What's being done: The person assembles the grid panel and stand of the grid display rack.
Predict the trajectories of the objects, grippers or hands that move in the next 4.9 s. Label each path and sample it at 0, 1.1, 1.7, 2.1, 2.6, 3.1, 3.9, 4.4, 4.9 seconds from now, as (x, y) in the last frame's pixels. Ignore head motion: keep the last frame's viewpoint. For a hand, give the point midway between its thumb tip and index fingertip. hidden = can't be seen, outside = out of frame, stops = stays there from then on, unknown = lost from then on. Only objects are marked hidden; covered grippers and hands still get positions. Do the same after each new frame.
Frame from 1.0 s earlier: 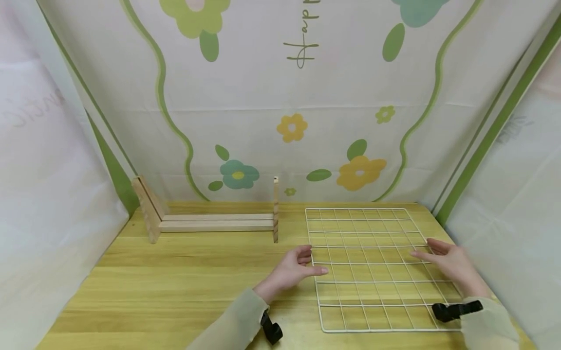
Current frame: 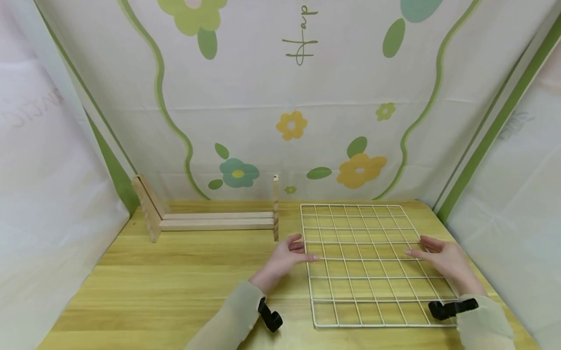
white wire grid panel: (366, 256) (370, 249) (374, 241) (374, 236) (378, 228) (385, 222) (387, 222) stops
left hand: (310, 248) (308, 241) (306, 234) (306, 227) (306, 222) stops
right hand: (418, 245) (432, 242) (437, 234) (443, 229) (452, 222) (462, 218) (484, 215) (453, 215) (438, 211)

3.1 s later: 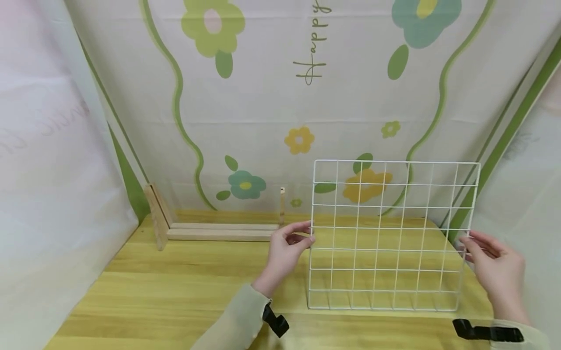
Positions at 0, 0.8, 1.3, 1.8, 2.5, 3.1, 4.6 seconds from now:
left hand: (315, 232) (315, 233) (315, 234) (315, 236) (316, 236) (316, 237) (289, 236)
right hand: (468, 235) (490, 233) (458, 232) (443, 227) (457, 206) (456, 200) (454, 194)

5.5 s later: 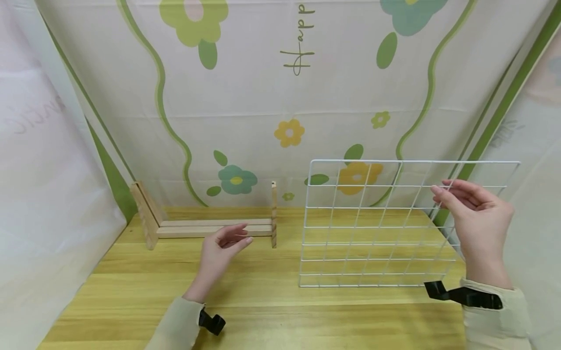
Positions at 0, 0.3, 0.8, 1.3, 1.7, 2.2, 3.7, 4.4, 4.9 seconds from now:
white wire grid panel: (389, 233) (390, 234) (393, 237) (383, 250) stops
left hand: (246, 234) (239, 235) (223, 229) (206, 221) (191, 214) (167, 205) (132, 191) (138, 191) (137, 196)
right hand: (445, 186) (447, 188) (452, 193) (449, 203) (452, 205) (451, 204) (448, 202) stops

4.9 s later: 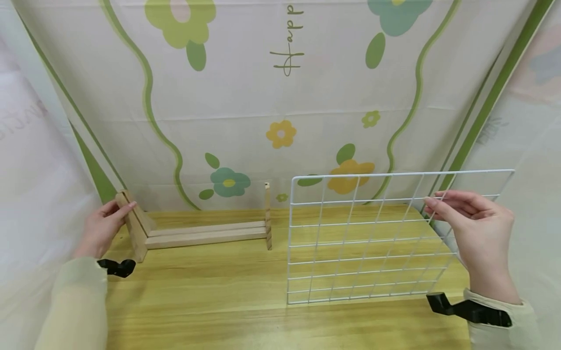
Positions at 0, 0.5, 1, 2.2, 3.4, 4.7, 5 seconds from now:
white wire grid panel: (374, 248) (374, 248) (375, 248) (375, 247) (375, 247) (367, 246) (359, 246)
wooden rack stand: (204, 234) (211, 236) (225, 237) (256, 247) (293, 260) (312, 267) (312, 267)
left hand: (126, 202) (128, 202) (144, 200) (178, 212) (219, 229) (238, 237) (237, 237)
right hand: (437, 199) (438, 199) (438, 198) (436, 198) (437, 198) (422, 199) (412, 196)

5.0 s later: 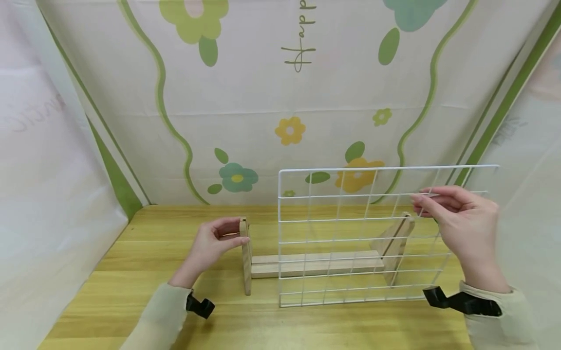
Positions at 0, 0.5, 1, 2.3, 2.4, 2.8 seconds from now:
white wire grid panel: (366, 244) (360, 246) (361, 245) (339, 219) (339, 216) (334, 201)
wooden rack stand: (317, 263) (309, 261) (299, 261) stops
left hand: (244, 231) (235, 229) (223, 226) stops
right hand: (423, 195) (417, 196) (416, 196) (388, 160) (387, 157) (381, 137)

